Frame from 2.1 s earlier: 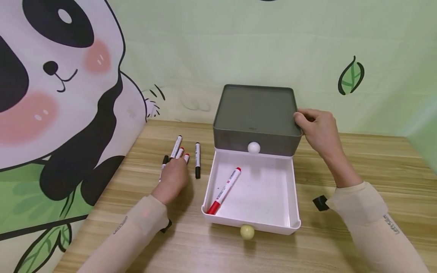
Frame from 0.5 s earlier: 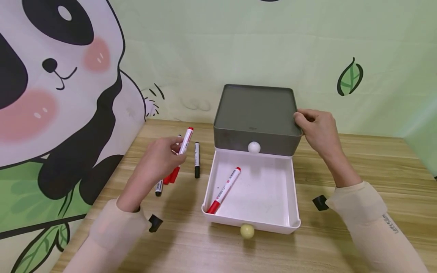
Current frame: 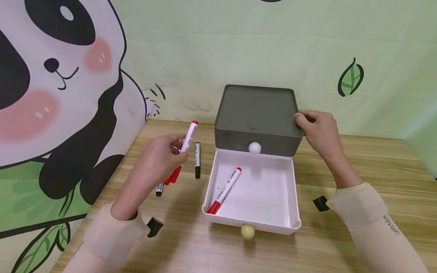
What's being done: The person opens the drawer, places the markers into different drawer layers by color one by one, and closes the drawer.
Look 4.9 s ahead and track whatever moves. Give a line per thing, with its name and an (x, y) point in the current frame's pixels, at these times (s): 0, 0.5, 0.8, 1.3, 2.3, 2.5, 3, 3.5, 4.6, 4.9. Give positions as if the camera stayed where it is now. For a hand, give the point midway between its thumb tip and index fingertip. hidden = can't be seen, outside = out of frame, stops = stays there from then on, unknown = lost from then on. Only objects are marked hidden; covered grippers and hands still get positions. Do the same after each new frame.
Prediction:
white marker with red cap: (185, 151) (190, 151) (197, 155) (213, 161) (239, 184) (240, 189) (242, 192) stops
left hand: (187, 144) (193, 145) (199, 150) (215, 156) (239, 180) (239, 177) (229, 168) (205, 153) (181, 148) (179, 151)

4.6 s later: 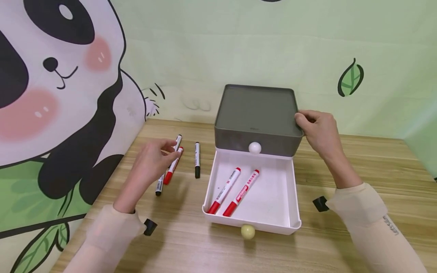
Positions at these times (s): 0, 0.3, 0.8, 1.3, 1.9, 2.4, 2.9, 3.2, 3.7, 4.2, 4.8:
white marker with red cap: (173, 165) (173, 165) (173, 165) (174, 165) (174, 165) (176, 166) (179, 164) (180, 159) (189, 159) (204, 162) (231, 169)
left hand: (180, 147) (178, 151) (176, 154) (175, 160) (175, 161) (177, 163) (181, 157) (182, 155) (192, 153) (206, 156) (232, 164)

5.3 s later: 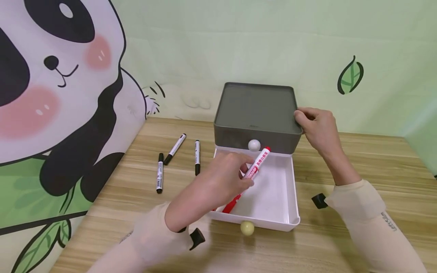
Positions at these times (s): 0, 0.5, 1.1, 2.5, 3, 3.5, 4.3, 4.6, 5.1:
white marker with red cap: (249, 177) (260, 181) (266, 199) stops
white drawer with yellow knob: (252, 190) (252, 190) (252, 190) (252, 190) (252, 190) (252, 189) (252, 180) (253, 173) (253, 164)
left hand: (249, 174) (255, 181) (252, 176) (245, 217) (247, 224) (248, 227) (246, 205) (249, 191) (249, 171)

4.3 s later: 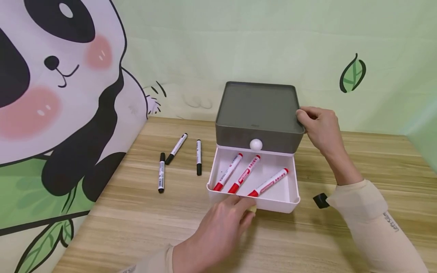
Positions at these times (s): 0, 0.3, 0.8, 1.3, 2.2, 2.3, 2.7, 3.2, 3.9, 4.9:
white drawer with yellow knob: (254, 180) (255, 172) (255, 164) (256, 161) stops
yellow drawer with gray knob: hidden hidden (256, 175) (256, 175) (256, 175) (256, 175) (256, 175) (256, 175) (254, 173) (252, 185)
left hand: (248, 205) (250, 190) (251, 170) (250, 165) (251, 160) (251, 160) (248, 161) (244, 170) (249, 173) (249, 197)

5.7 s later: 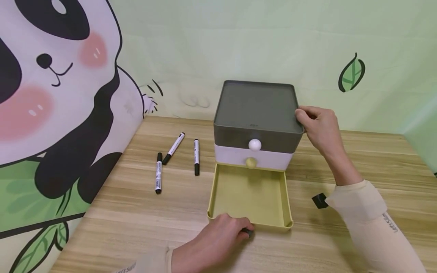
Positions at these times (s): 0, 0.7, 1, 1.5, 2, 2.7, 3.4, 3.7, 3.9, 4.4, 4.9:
left hand: (246, 226) (246, 231) (243, 228) (223, 203) (190, 177) (159, 158) (160, 159) (162, 162) (163, 163) (162, 168) (156, 165)

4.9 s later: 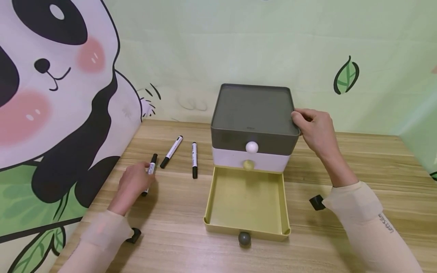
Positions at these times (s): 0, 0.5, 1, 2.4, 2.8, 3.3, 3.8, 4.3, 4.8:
white marker with black cap: (150, 174) (144, 170) (152, 171) (198, 188) (207, 193) (216, 196) (221, 195) (222, 195) (224, 202)
left hand: (154, 168) (149, 163) (158, 162) (201, 179) (209, 183) (217, 187) (221, 186) (222, 184) (215, 180)

